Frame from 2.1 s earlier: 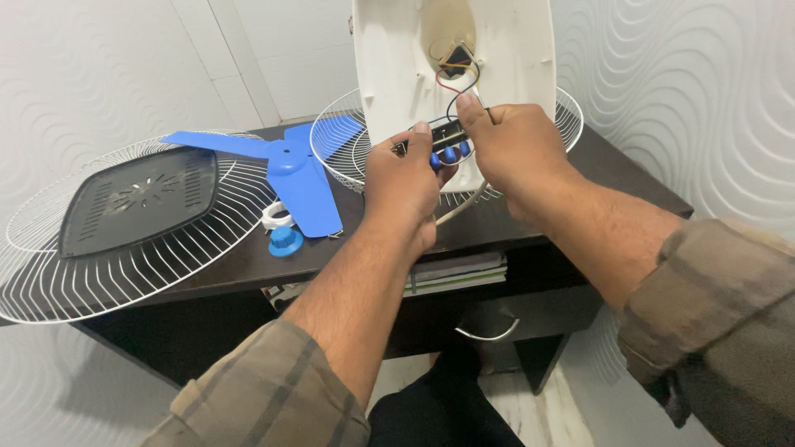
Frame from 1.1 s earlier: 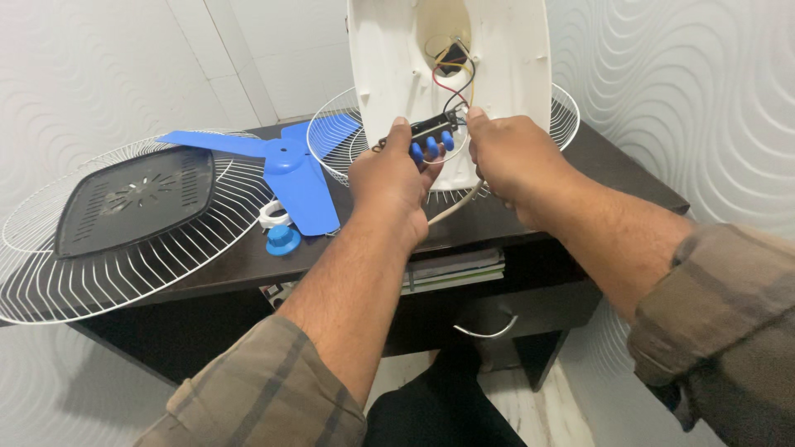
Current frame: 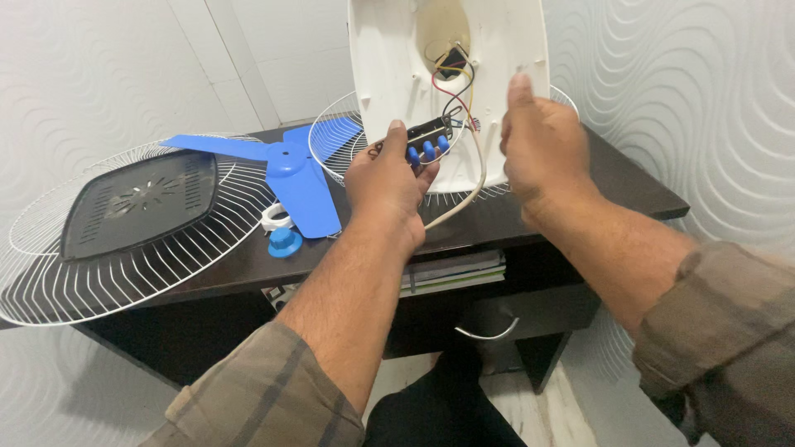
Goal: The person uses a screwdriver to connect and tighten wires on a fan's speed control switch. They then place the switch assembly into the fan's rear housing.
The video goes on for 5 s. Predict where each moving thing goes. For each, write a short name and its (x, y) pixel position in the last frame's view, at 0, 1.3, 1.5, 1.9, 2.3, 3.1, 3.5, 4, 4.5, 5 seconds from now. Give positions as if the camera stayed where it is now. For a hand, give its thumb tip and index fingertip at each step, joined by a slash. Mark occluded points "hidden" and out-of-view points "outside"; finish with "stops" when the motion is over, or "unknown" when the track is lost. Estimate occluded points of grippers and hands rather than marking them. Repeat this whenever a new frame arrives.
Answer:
speed switch with blue buttons: (422, 140) (440, 145) (443, 153) (438, 134) (426, 92) (434, 89) (436, 94) (446, 101) (448, 110) (441, 111)
yellow-handled screwdriver: hidden (559, 184) (554, 185) (555, 183) (562, 178) (598, 171) (628, 89) (563, 90) (563, 90) (552, 94)
left hand: (396, 128)/(408, 142) (430, 140)/(428, 151) (434, 149)/(432, 159) (431, 133)/(421, 144) (417, 93)/(398, 103) (423, 90)/(401, 99) (425, 93)/(396, 102) (441, 104)/(410, 102) (445, 116)/(415, 111) (438, 119)/(408, 105)
right hand: (521, 72)/(507, 135) (526, 205)/(542, 197) (525, 205)/(540, 197) (533, 203)/(544, 206) (538, 193)/(548, 200) (556, 179)/(558, 190) (557, 87)/(565, 77) (499, 94)/(504, 91) (495, 92)/(510, 90) (490, 97)/(497, 91)

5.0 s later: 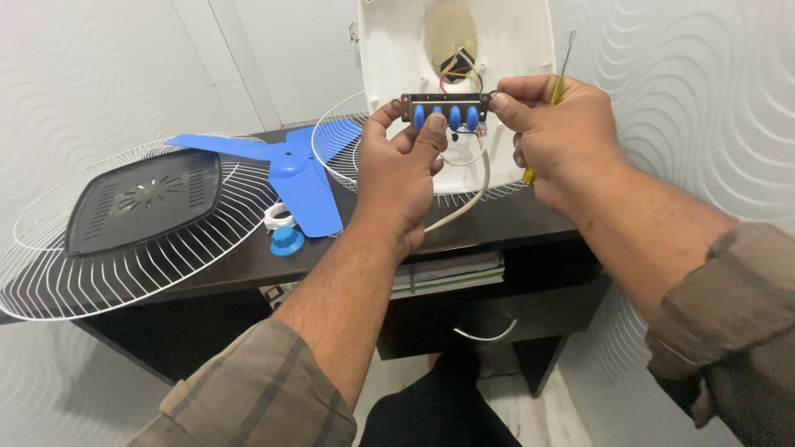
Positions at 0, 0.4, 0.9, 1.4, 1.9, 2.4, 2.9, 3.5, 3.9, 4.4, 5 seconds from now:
speed switch with blue buttons: (445, 112) (444, 100) (442, 89) (447, 83) (448, 85) (446, 88) (438, 88) stops
yellow-handled screwdriver: (555, 97) (552, 80) (548, 67) (549, 64) (547, 62) (546, 82) (508, 127) (489, 128) (486, 125) (501, 110) (494, 118)
left hand: (442, 119)/(413, 106) (441, 122)/(402, 88) (442, 112)/(406, 84) (446, 104)/(412, 84) (445, 87)/(419, 91) (441, 86)/(420, 92) (434, 86)/(409, 94) (435, 94)/(409, 97) stops
right hand: (493, 99)/(500, 93) (490, 82)/(502, 76) (489, 69)/(502, 63) (493, 65)/(507, 59) (494, 61)/(505, 58) (497, 84)/(512, 74) (487, 132)/(478, 119) (480, 121)/(479, 122) (491, 106)/(473, 117) (509, 96)/(488, 85) (500, 85)/(464, 102)

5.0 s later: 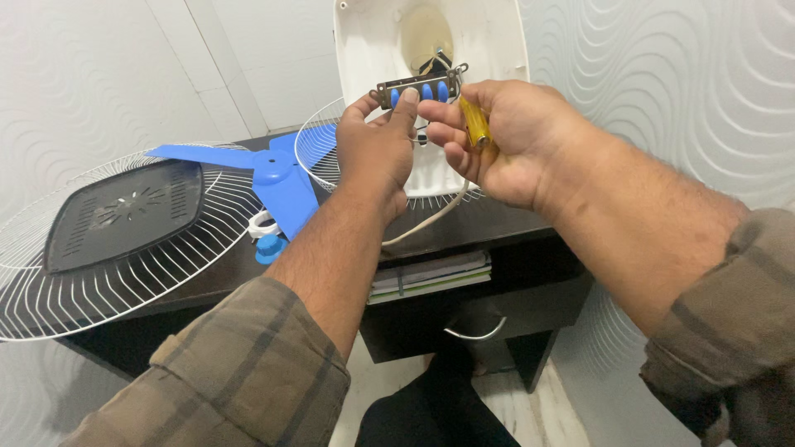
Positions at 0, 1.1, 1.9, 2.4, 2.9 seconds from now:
yellow-handled screwdriver: (472, 117) (479, 108) (484, 117) (481, 132) (478, 128)
right hand: (476, 84)/(443, 102) (471, 72)/(464, 88) (470, 86)/(468, 102) (460, 109)/(470, 119) (452, 100)/(468, 110)

